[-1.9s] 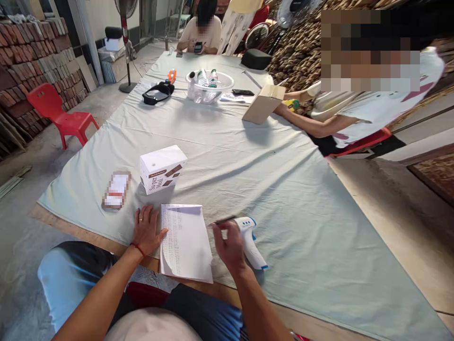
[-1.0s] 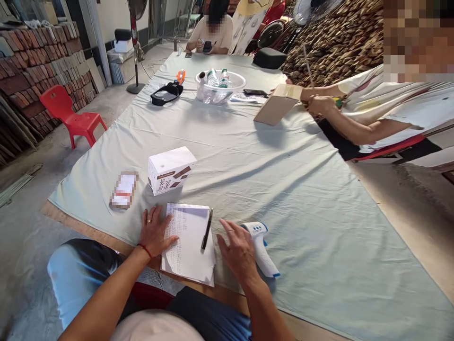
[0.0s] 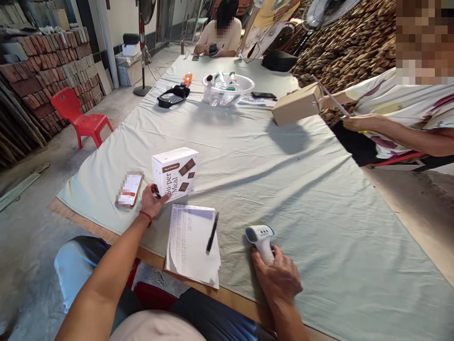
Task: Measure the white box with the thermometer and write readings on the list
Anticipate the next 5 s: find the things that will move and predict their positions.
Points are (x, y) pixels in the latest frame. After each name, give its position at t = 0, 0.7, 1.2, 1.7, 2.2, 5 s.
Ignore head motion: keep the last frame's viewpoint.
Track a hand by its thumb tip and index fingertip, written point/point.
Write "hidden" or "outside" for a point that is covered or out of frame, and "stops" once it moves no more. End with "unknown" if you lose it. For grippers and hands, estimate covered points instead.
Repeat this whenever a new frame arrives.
white Super Meal box: (175, 174) (177, 183) (177, 182) (177, 181) (176, 180) (173, 174)
white and blue infrared thermometer: (263, 243) (202, 206) (189, 207) (188, 203) (188, 203) (220, 210)
right hand: (256, 248)/(271, 245) (195, 216)/(205, 204) (186, 217)/(184, 219) (182, 212)/(183, 220) (183, 213)/(183, 221) (206, 217)/(206, 220)

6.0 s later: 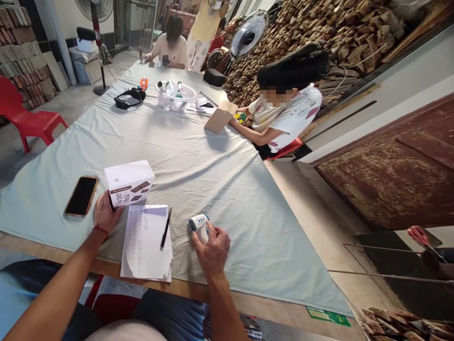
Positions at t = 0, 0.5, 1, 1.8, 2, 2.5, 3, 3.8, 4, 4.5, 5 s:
black pen: (166, 228) (172, 222) (184, 248) (177, 238) (170, 239) (169, 237) stops
left hand: (121, 205)/(112, 194) (130, 233)/(125, 220) (145, 277)/(146, 246) (154, 253)/(166, 241) unknown
right hand: (195, 231)/(203, 223) (173, 225)/(171, 213) (176, 232)/(174, 229) (158, 229)/(156, 230) (159, 231)/(156, 229) (156, 231)/(154, 233) stops

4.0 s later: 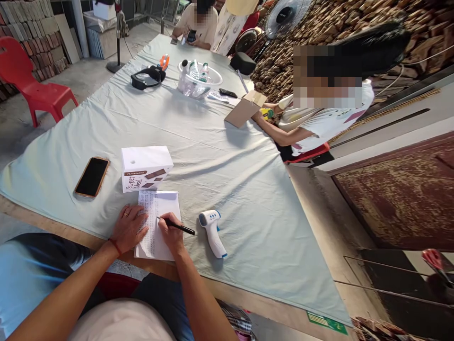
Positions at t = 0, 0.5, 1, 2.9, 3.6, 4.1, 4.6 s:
white and blue infrared thermometer: (211, 230) (211, 230) (211, 230) hidden (154, 172) (152, 173) (166, 190)
left hand: (145, 225)/(147, 217) (145, 225)/(147, 217) (145, 225)/(148, 217) (126, 184)/(121, 173) (126, 185)/(121, 173) unknown

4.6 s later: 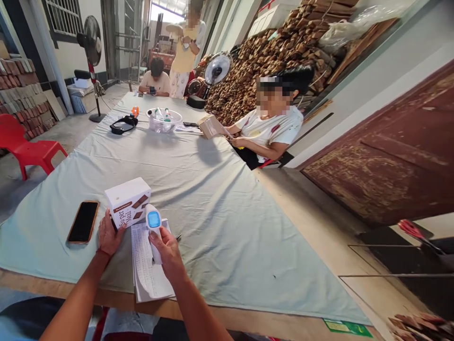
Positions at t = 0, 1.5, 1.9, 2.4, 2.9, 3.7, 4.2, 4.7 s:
white and blue infrared thermometer: (154, 224) (212, 257) stops
black pen: (178, 239) (167, 248) (178, 256) (175, 259) stops
left hand: (124, 223)/(109, 209) (144, 265)/(141, 248) (145, 268)/(144, 251) (146, 269)/(148, 254) stops
right hand: (150, 233)/(147, 230) (176, 247)/(173, 247) (165, 252)/(163, 251) (160, 256)/(160, 258) (160, 256)/(161, 259) (161, 255)/(162, 258) stops

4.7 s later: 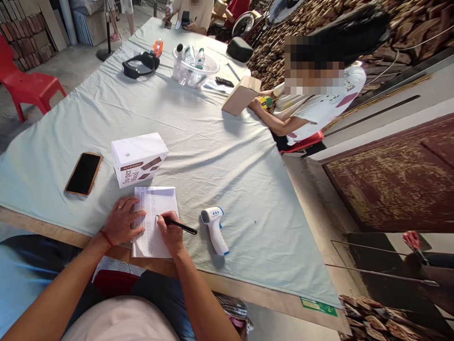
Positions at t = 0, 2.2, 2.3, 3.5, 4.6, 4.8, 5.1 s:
white and blue infrared thermometer: (214, 227) (214, 227) (208, 222) (147, 167) (158, 184) (175, 199) (208, 222)
black pen: (178, 224) (186, 220) stops
left hand: (140, 226)/(144, 214) (119, 183)/(112, 171) (119, 182)/(112, 171) (118, 180)/(116, 171) (122, 182)/(110, 166) (124, 182)/(109, 166) unknown

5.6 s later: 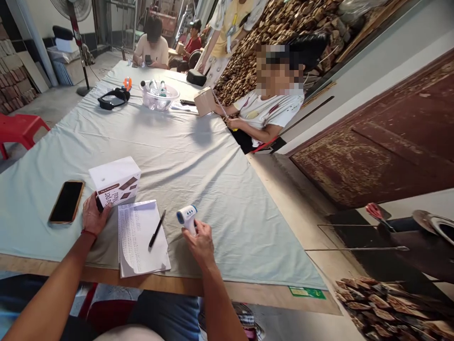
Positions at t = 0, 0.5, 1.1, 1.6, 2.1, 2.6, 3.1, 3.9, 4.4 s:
white and blue infrared thermometer: (189, 220) (194, 231) stops
black pen: (157, 230) (154, 234) (142, 233) (136, 236) stops
right hand: (184, 227)/(188, 221) (167, 223)/(160, 217) (158, 227)/(159, 231) (146, 237)/(147, 240) stops

